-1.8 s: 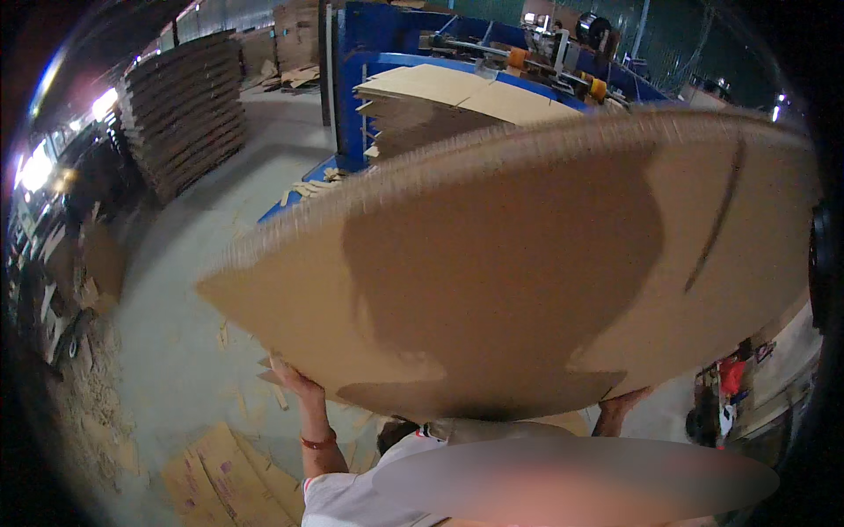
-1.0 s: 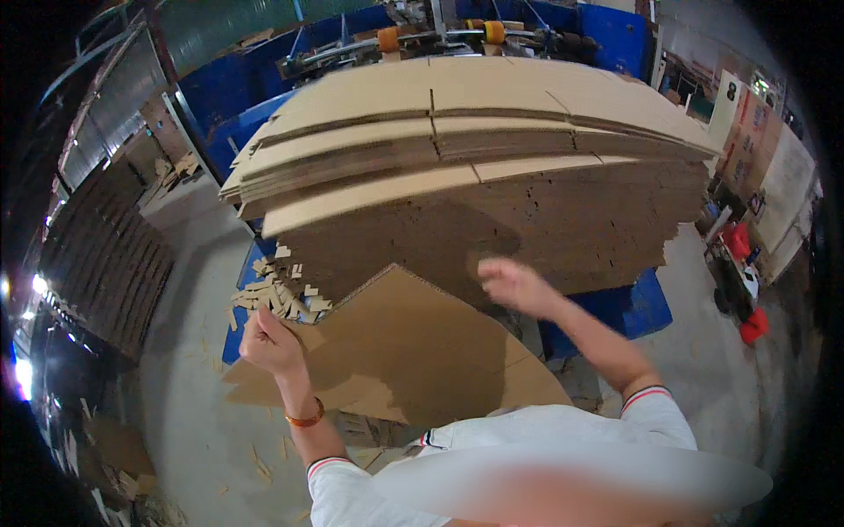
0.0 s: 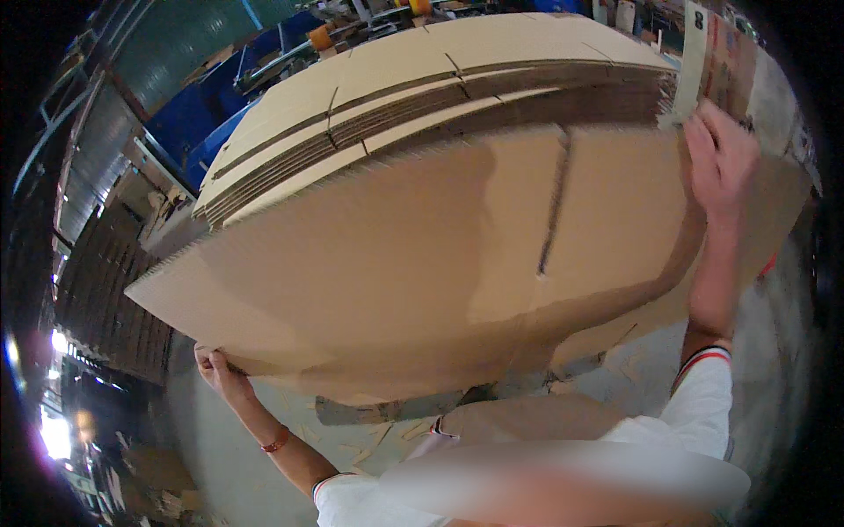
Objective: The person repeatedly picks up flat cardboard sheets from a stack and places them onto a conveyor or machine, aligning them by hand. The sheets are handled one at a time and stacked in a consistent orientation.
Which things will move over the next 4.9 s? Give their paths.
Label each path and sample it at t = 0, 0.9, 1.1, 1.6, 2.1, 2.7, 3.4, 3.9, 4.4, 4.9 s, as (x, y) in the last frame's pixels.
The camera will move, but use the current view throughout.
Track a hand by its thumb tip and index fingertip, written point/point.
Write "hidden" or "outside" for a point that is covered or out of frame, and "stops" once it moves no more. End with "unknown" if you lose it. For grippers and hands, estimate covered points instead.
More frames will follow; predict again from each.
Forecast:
bundle of flat cardboard sheets: (448, 257) (395, 146) (407, 93) (395, 89) (393, 76) (490, 50) stops
left hand: (208, 347)/(214, 352) (235, 93)/(218, 91) (337, 136)/(337, 94) (321, 155)/(275, 129) (293, 138)/(275, 125) (570, 100)/(574, 84) (674, 85)/(674, 70) (640, 58)/(637, 54) (644, 69)/(647, 65) (620, 68)/(618, 68)
right hand: (681, 115)/(692, 125) (479, 135)/(445, 98) (435, 111)/(420, 87) (415, 122)/(419, 75) (455, 126)/(464, 94) (695, 328)/(703, 324) (723, 289)/(721, 287) (718, 267)/(719, 267) (677, 122)/(670, 114) (623, 78)/(615, 67)

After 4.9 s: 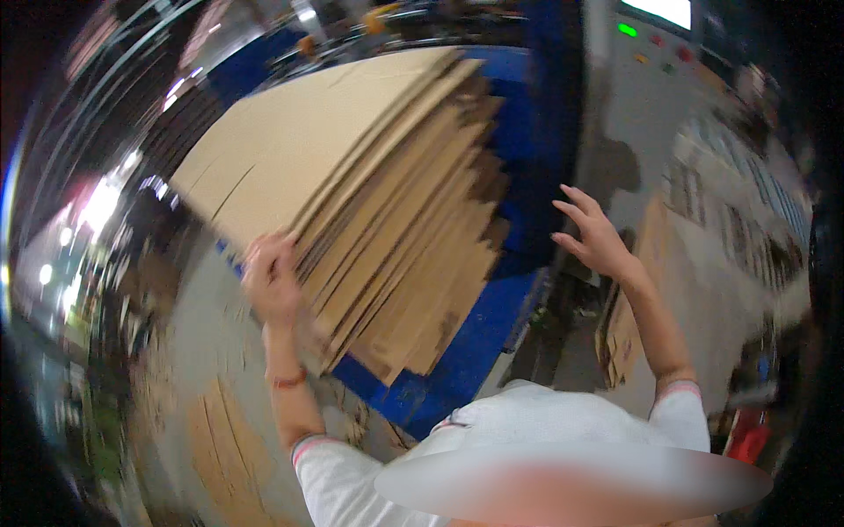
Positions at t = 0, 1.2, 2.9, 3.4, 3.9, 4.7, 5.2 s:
printed cardboard box sheet: hidden hidden hidden hidden (260, 154) (256, 134) (251, 135)
left hand: (284, 248)/(288, 245) (269, 342)/(239, 344) (292, 443)/(297, 448) (216, 305)/(217, 304) (195, 138)/(192, 135) (200, 126)/(199, 131) (181, 155)/(182, 146)
right hand: (556, 239)/(556, 206) (637, 98)/(638, 90) unknown

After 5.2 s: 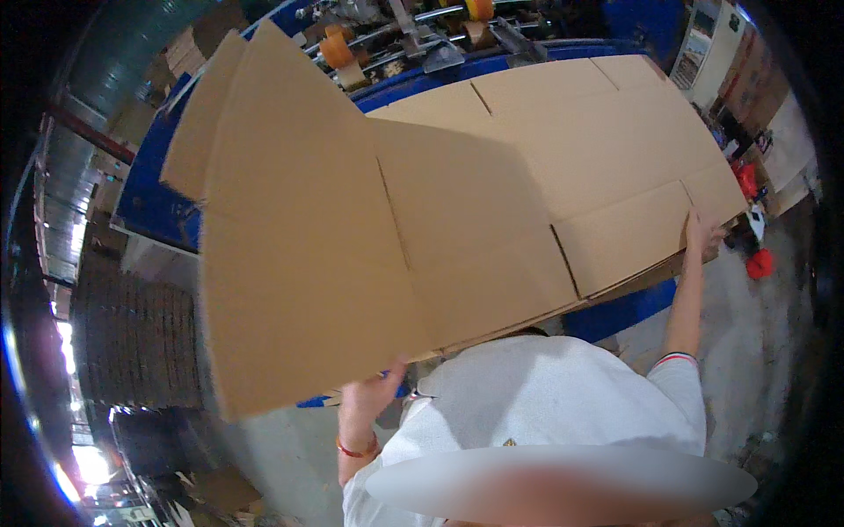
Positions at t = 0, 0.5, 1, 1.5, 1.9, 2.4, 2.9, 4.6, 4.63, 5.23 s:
printed cardboard box sheet: (462, 211) (459, 189) (462, 163) (467, 162) (464, 157) (438, 91) (403, 63) hidden hidden hidden
printed cardboard box sheet: hidden (499, 280) (499, 280) (499, 280) (499, 280) (499, 280) (438, 193) (476, 154) (476, 150) (471, 145)
left hand: (366, 348)/(343, 332) (257, 307)/(246, 296) (315, 244)/(306, 215) (396, 280)/(418, 240) (419, 290)/(412, 241) (400, 161)/(389, 133) (267, 283)/(258, 298) (263, 289)/(254, 286) (267, 284)/(260, 281) (410, 285)/(431, 246)
right hand: (701, 213)/(712, 220) (711, 233)/(719, 228) (631, 142)/(633, 125) (576, 219)/(552, 201) (561, 247)/(560, 200) (510, 116)/(509, 86) (539, 124)/(537, 110) (684, 221)/(688, 212) (670, 214)/(675, 205) (564, 243)/(552, 208)

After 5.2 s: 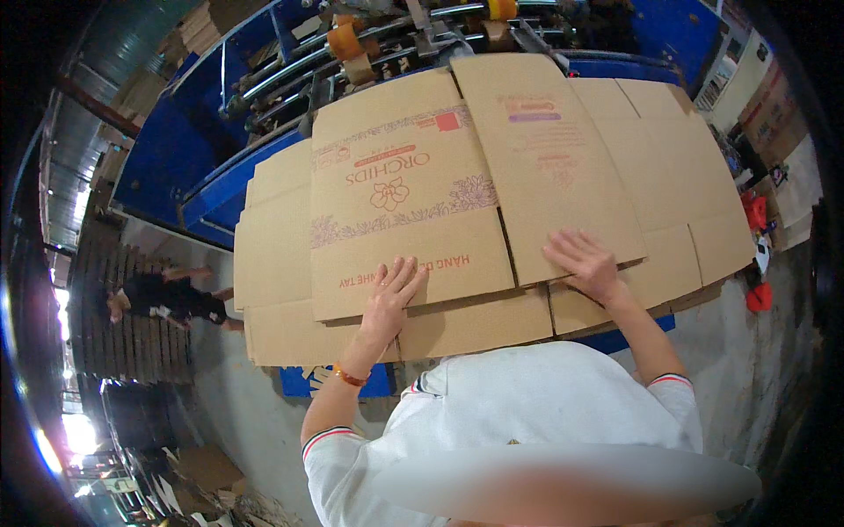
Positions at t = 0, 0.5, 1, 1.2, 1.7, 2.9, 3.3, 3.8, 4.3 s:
printed cardboard box sheet: (468, 184) (465, 147) (469, 106) (457, 87) (407, 42) (407, 42) (407, 42) hidden hidden
printed cardboard box sheet: (481, 320) (481, 320) (481, 320) (481, 320) (481, 320) (471, 216) (479, 185) (492, 170) (484, 148)
left hand: (397, 304)/(422, 268) (386, 255)/(409, 221) (377, 208)/(387, 184) (375, 176)/(386, 151) (262, 245)/(250, 252) (232, 328)/(212, 316) (276, 289)/(263, 282) (411, 306)/(438, 265) (393, 249)/(416, 215)
right hand: (561, 279)/(553, 242) (541, 234)/(530, 206) (524, 190)/(518, 158) (511, 152)/(505, 126) (519, 129)/(521, 107) (729, 289)/(721, 281) (670, 244)/(683, 226) (560, 261)/(551, 240) (534, 232)/(524, 203)

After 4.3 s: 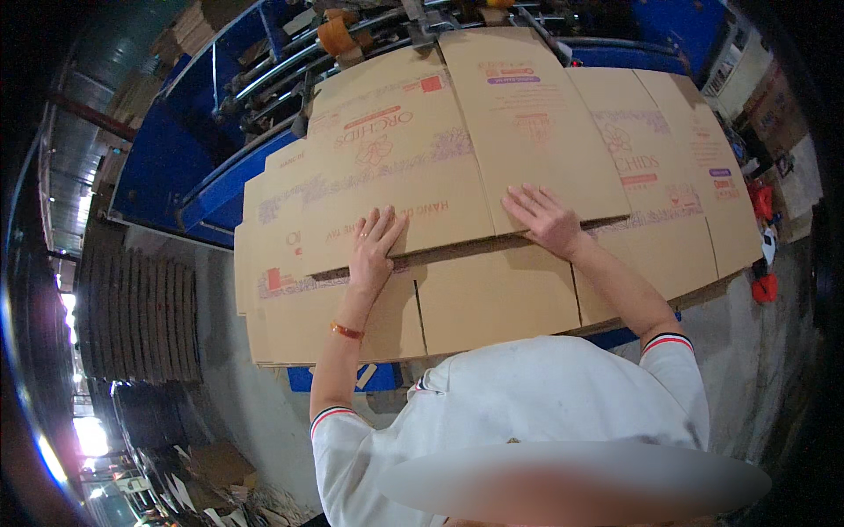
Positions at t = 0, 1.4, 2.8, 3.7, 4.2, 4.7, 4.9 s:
printed cardboard box sheet: (494, 290) (398, 205) (422, 228) (426, 188) (417, 133) (359, 85) (359, 85)
left hand: (382, 250)/(404, 216) (234, 251)/(254, 261) (228, 304)/(217, 297) (392, 286)/(412, 256) (380, 208)/(399, 177) (343, 175)/(331, 154) (264, 261)/(261, 270)
right hand: (524, 231)/(512, 202) (481, 26)/(497, 31) (720, 295)/(717, 289) (523, 254)/(505, 233) (501, 171)/(483, 155) (490, 143)/(489, 120) (504, 149)/(503, 131)

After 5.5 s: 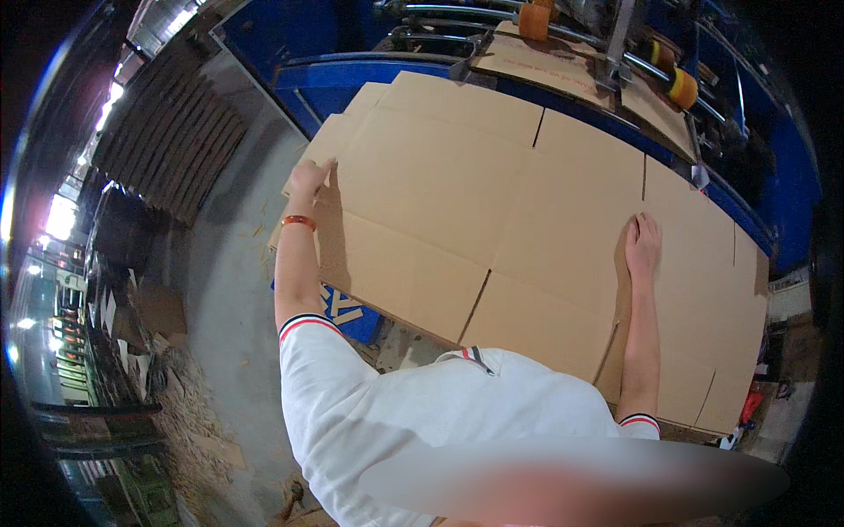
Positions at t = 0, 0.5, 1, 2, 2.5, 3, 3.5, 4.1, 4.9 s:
printed cardboard box sheet: (541, 237) (541, 234) (553, 246) (575, 259) (577, 250) (572, 259) (592, 229) (590, 209) (605, 87)
left hand: (336, 161)/(316, 175) (315, 135)/(295, 139) (320, 180)/(297, 169) (295, 225)/(286, 218) (287, 228)/(281, 227) (287, 228)/(269, 202) (424, 214)/(429, 187) (500, 265)/(541, 259) (346, 247)/(320, 241)
right hand: (634, 225)/(639, 215) (639, 230)/(645, 221) (637, 261)/(647, 249) (716, 409)/(711, 406) (718, 439)/(712, 433) (706, 425)/(718, 424) (674, 350)/(688, 341) (630, 328)/(629, 293) (684, 315)/(691, 306)

